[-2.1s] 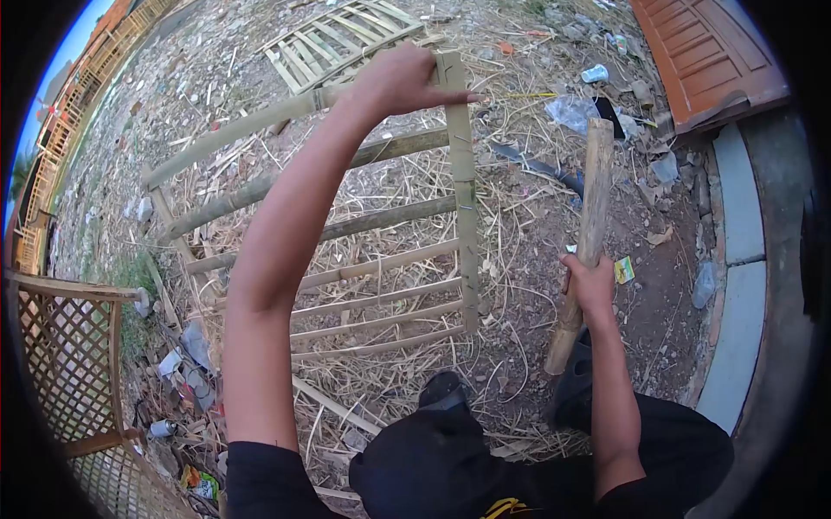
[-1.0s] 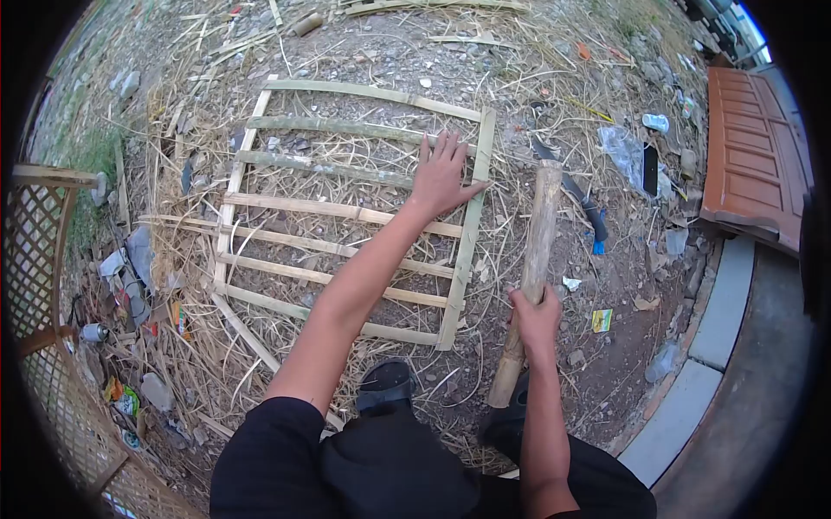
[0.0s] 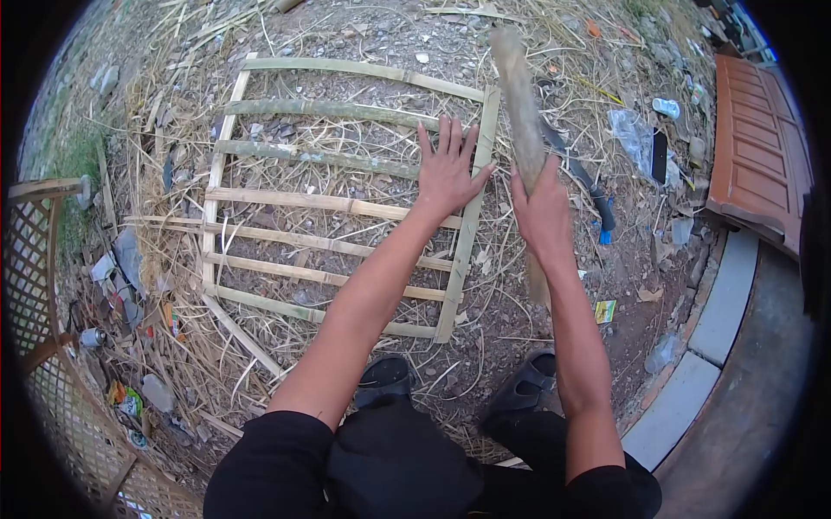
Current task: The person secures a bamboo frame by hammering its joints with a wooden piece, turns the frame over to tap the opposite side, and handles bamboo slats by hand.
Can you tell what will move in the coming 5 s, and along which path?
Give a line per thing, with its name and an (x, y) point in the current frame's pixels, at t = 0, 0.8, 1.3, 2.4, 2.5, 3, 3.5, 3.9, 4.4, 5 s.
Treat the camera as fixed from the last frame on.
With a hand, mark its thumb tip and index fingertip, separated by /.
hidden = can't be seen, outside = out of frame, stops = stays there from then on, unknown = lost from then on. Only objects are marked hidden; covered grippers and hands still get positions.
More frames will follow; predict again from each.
thick wooden stick: (530, 169) (549, 159) (537, 183) (533, 165) (548, 156) (526, 165) (528, 184) (532, 215) (565, 233) (579, 306)
right hand: (516, 171)/(542, 166) (519, 172)/(538, 176) (523, 178)/(538, 181) (512, 160)/(530, 170) (522, 149)/(536, 158) (515, 152)/(529, 163) (510, 155)/(527, 165) (521, 180)/(530, 197) (554, 235)/(566, 244) (576, 329)/(579, 338)

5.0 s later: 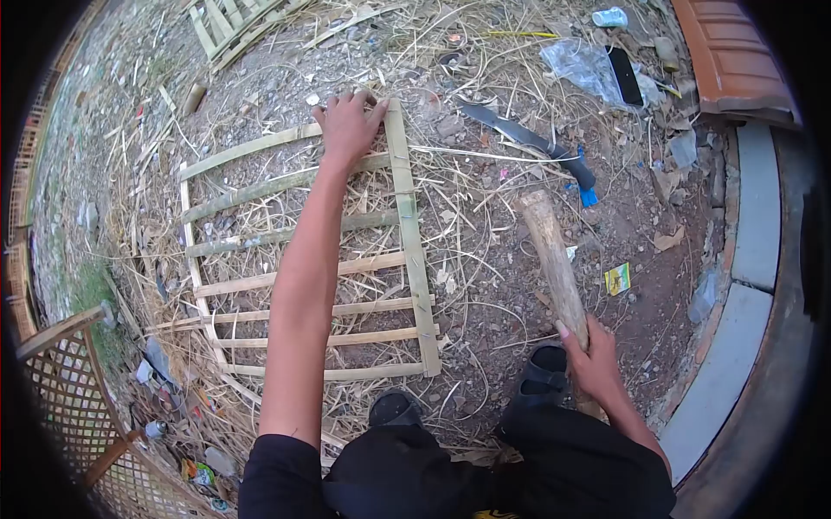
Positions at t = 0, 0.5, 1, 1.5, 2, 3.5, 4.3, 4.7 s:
slatted bamboo frame: (301, 253) (318, 249) (311, 253) (246, 256) hidden outside (313, 156) (312, 170)
thick wooden stick: (565, 298) (580, 311) (577, 316) (567, 300) (581, 292) (555, 306) (563, 299) (560, 302)
left hand: (387, 104)/(366, 101) (420, 113)/(409, 123) (427, 111)/(418, 123) (335, 71)/(311, 70) unknown
right hand: (564, 329)/(577, 334) (573, 331)/(591, 327) (574, 336)/(592, 335) (562, 316)/(576, 310) (573, 300)/(580, 292) (548, 325)/(562, 321) (557, 313)/(570, 309) (554, 315)/(570, 309)

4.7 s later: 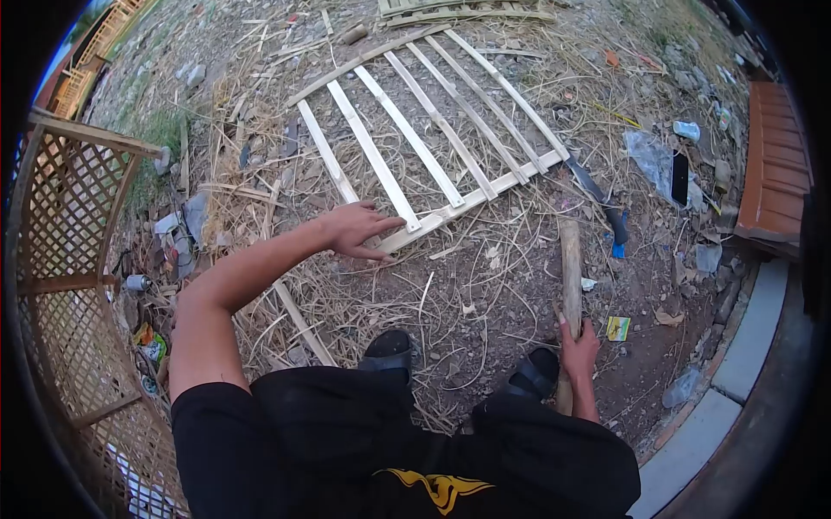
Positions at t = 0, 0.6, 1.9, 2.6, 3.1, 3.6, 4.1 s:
thick wooden stick: (571, 314) (574, 295) (534, 199) (472, 243) (482, 261) stops
left hand: (386, 262)/(404, 220) (483, 165)/(480, 159) (487, 179)/(478, 151) (388, 227)/(385, 211) (380, 320)/(357, 312) (478, 291)/(469, 286) (328, 360)/(318, 367)
right hand: (564, 320)/(575, 326) (558, 299)/(574, 304) (524, 213)/(545, 204) (487, 256)/(490, 234) (490, 270)/(490, 250) stops

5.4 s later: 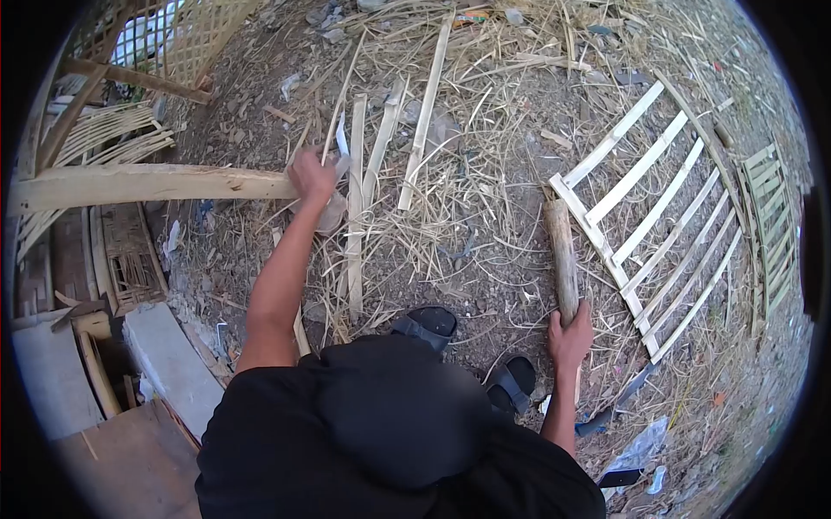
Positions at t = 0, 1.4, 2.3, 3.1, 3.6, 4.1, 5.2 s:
pale bamboo slat: (292, 305) (299, 314) (349, 168) (320, 181) stops
short greyish bamboo slat: (325, 179) (298, 259) stops
left hand: (328, 158)/(317, 146) (309, 333)/(299, 334) (305, 235)/(293, 227) unknown
right hand: (556, 312)/(581, 300) (561, 324)/(578, 303) (603, 305)/(606, 297) (622, 298)/(622, 294) (625, 288)/(625, 285) (626, 275)/(626, 273) (602, 261)/(602, 259)

